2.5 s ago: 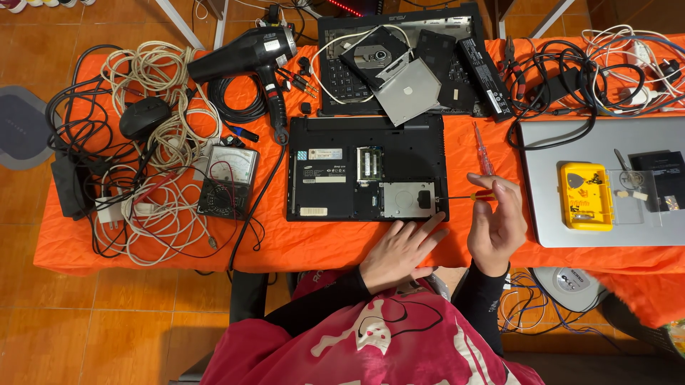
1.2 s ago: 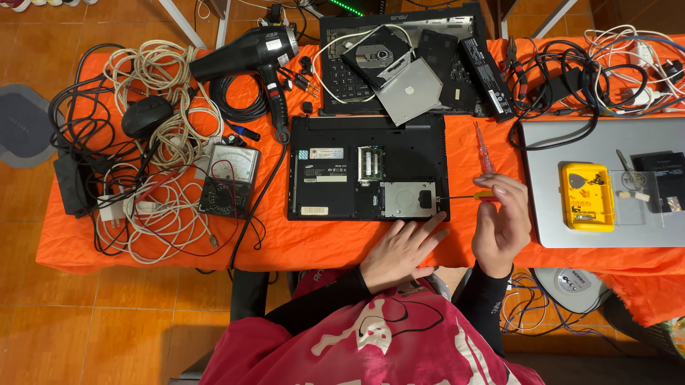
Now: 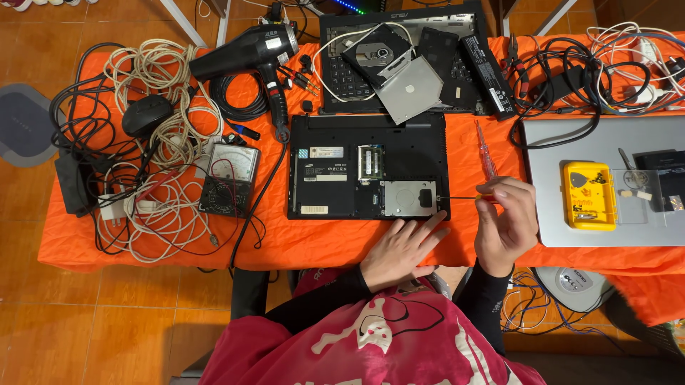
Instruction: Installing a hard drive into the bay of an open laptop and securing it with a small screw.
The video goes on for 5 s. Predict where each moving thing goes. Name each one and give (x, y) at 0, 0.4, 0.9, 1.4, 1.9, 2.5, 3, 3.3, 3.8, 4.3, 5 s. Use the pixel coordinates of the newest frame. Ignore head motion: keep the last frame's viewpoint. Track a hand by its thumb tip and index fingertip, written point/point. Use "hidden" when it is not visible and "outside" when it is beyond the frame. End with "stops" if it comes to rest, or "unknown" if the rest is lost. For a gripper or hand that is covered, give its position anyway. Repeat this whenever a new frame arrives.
yellow and red handled screwdriver: (482, 198) (486, 195) (482, 184) (482, 174) (482, 178) (485, 183) stops
right hand: (479, 194)/(494, 185) (492, 192)/(504, 182) (484, 182)/(492, 170) (486, 168)/(495, 150) (485, 170)/(498, 153) (480, 179)/(494, 164) (486, 178)/(501, 162) (493, 182)/(506, 160) (491, 181)/(502, 164) (486, 183)/(501, 169) (480, 181)/(498, 175)

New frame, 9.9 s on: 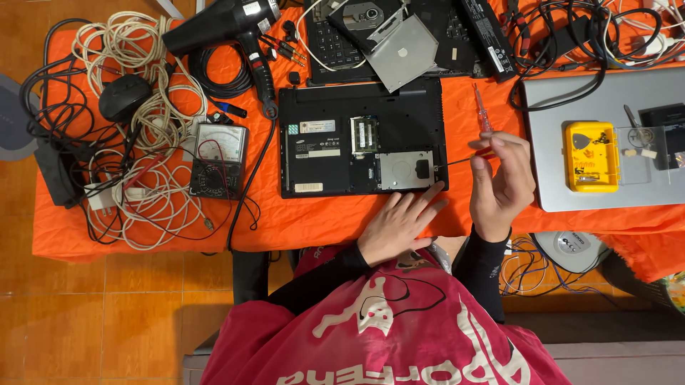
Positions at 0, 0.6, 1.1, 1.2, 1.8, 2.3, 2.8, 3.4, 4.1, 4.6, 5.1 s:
yellow and red handled screwdriver: (476, 156) (476, 159) (475, 157) (478, 158) (596, 141) outside outside outside outside outside outside
left hand: (429, 241)/(441, 196) (430, 242)/(441, 199) (431, 242)/(440, 200) (431, 242)/(440, 200) (418, 214)/(447, 191) (417, 190)/(451, 180) (429, 229)/(434, 197) (407, 233)/(411, 205) (415, 230)/(418, 202) (440, 228)/(444, 198) (411, 190)/(454, 184)
right hand: (469, 155)/(488, 139) (468, 154)/(491, 137) (469, 152)/(491, 135) (471, 154)/(493, 137) (635, 146)/(634, 140) outside outside outside outside outside outside

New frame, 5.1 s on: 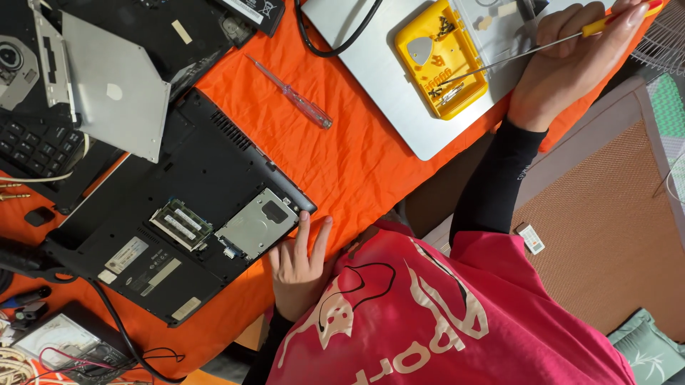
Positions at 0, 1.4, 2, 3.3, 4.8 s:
yellow and red handled screwdriver: (573, 36) outside outside (334, 117) (334, 123)
left hand: (288, 241)/(321, 213) (341, 233)/(324, 204) (340, 228)/(321, 201) (340, 214)/(323, 189) (338, 214)/(321, 187)
right hand: (632, 22)/outside outside outside (385, 103)/(365, 88) (377, 115)/(360, 101)

